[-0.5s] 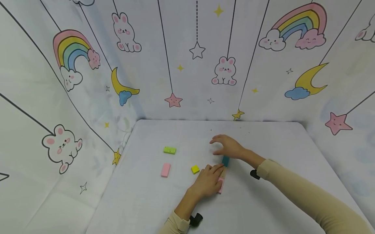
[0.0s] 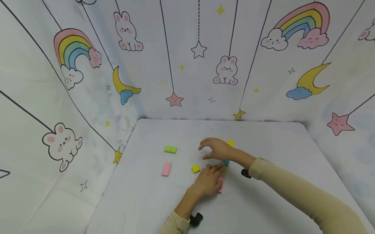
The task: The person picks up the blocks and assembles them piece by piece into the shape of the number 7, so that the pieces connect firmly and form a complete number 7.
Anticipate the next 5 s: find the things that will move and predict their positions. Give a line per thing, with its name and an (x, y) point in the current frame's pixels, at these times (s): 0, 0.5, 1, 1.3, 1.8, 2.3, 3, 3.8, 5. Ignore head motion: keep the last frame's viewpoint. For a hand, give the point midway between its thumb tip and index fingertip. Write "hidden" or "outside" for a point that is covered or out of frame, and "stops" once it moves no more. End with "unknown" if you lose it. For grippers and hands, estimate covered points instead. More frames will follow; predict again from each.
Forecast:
small yellow square block: (196, 169) (196, 169) (196, 169) (194, 169) (195, 169) (195, 167) (201, 158) (207, 152) (214, 145)
right hand: (202, 155) (193, 161) (193, 166) (195, 170) (195, 171) (196, 169) (202, 160) (208, 153) (215, 145)

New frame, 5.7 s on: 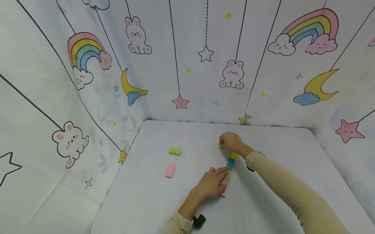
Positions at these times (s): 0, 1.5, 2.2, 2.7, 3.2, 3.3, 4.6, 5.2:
small yellow square block: (220, 146) (229, 140) (233, 141) (235, 141) stops
right hand: (222, 146) (231, 142) (235, 142) (237, 142) stops

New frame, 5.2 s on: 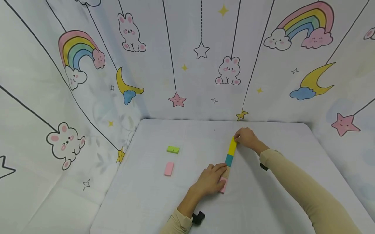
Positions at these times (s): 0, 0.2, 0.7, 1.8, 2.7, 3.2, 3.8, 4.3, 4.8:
left hand: (227, 174) (227, 174) (226, 174) (226, 174) (226, 174) (226, 174) (224, 176) (223, 179) (222, 182)
right hand: (236, 140) (236, 140) (236, 140) (231, 137) (205, 140) (192, 143) (182, 147) (178, 150) (179, 150)

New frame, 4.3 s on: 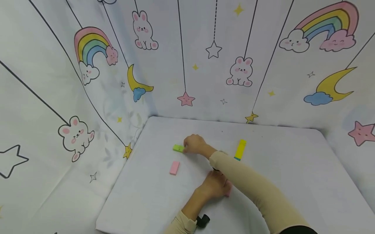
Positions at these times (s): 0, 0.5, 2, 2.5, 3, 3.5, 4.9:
lime green rectangular block: (179, 148) (180, 148) (199, 142) (206, 141) (213, 140) (216, 139) (224, 138)
right hand: (185, 150) (186, 150) (207, 145) (214, 142) (221, 141) (224, 140) (232, 139)

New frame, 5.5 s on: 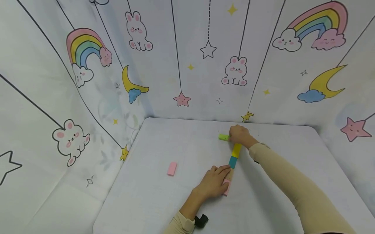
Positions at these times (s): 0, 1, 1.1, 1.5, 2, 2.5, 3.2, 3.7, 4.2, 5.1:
right hand: (232, 138) (234, 139) (234, 139) (236, 139) (237, 139) stops

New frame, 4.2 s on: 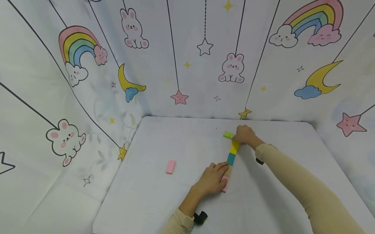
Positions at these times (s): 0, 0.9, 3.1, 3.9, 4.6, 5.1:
right hand: (239, 139) (237, 138) (236, 138) (235, 135) (231, 132) (205, 134)

